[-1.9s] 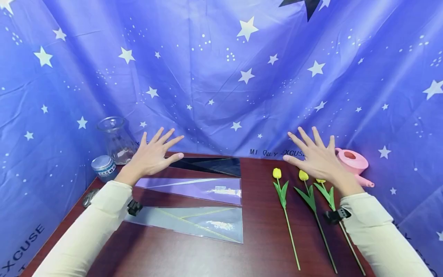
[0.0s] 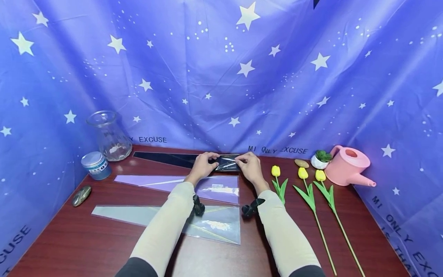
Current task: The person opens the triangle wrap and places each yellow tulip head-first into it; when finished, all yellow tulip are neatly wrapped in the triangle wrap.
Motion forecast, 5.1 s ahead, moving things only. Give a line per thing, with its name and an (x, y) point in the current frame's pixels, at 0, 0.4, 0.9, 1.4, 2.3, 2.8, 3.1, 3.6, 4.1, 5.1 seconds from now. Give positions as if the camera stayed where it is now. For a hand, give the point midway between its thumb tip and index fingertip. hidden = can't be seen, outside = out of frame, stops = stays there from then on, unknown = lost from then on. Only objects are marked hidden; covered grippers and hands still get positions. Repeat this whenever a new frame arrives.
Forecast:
yellow tulip: (283, 202) (283, 202) (283, 202) (283, 202) (284, 209) (290, 182) (294, 160) (291, 152) (271, 157) (254, 161)
right hand: (239, 160) (238, 157) (241, 158) (286, 192) (288, 217) (290, 192) (290, 166) (285, 154) (265, 157) (248, 163)

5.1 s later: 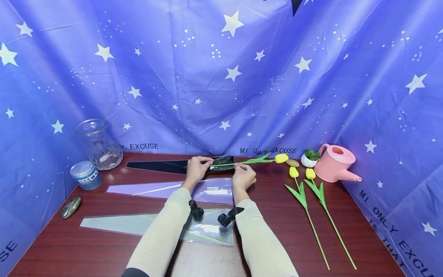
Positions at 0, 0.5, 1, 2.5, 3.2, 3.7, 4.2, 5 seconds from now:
yellow tulip: (245, 162) (246, 169) (245, 168) (235, 167) (219, 167) (216, 168) stops
right hand: (240, 165) (268, 155) (276, 164) (262, 168) (244, 169) (241, 170) (253, 171) (246, 166)

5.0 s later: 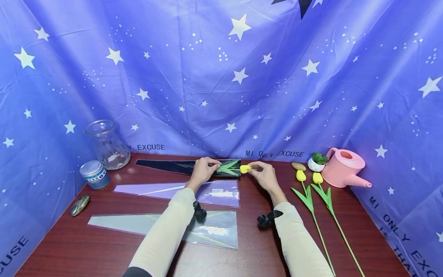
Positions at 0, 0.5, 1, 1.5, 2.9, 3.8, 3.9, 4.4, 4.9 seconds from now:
yellow tulip: (220, 168) (220, 168) (222, 169) (222, 170) (196, 165) stops
left hand: (223, 165) (223, 164) (225, 165) (226, 165) (220, 164) (216, 188) stops
right hand: (251, 169) (248, 168) (249, 168) (242, 170) (243, 183) (237, 192) (237, 192) (238, 189) (244, 184)

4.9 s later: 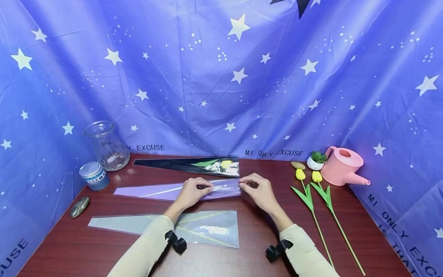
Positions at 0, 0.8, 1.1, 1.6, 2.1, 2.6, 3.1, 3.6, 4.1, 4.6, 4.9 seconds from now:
yellow tulip: (311, 211) (311, 211) (311, 211) (312, 210) (309, 208) (305, 184) (293, 172) (279, 177) (263, 181) (256, 183) (254, 187)
right hand: (244, 184) (320, 211) (323, 219) (318, 224) (319, 223) (304, 196) (289, 180) (271, 181) (253, 186) (245, 188) (251, 187)

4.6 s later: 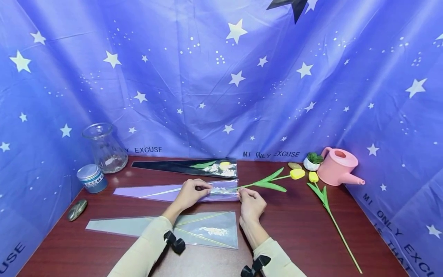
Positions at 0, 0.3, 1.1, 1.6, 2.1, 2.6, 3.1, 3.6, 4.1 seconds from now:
yellow tulip: (254, 184) (252, 187) (249, 191) (249, 191) (241, 189) (228, 190) (219, 192) stops
right hand: (244, 189) (250, 188) (285, 183) (281, 191) (274, 191) (258, 192) (249, 195) (263, 194) (262, 192)

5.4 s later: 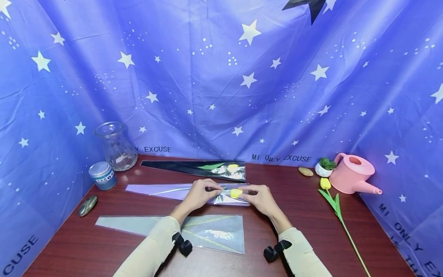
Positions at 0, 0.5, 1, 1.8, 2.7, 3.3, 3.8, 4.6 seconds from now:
yellow tulip: (220, 195) (212, 191) stops
gray triangular flower wrap: (153, 225) (153, 225) (153, 225) (169, 226) stops
left hand: (225, 192) (224, 190) (219, 205) (222, 224) stops
right hand: (241, 194) (251, 192) (249, 223) (245, 225) (254, 215) (353, 212) (354, 229) (349, 228)

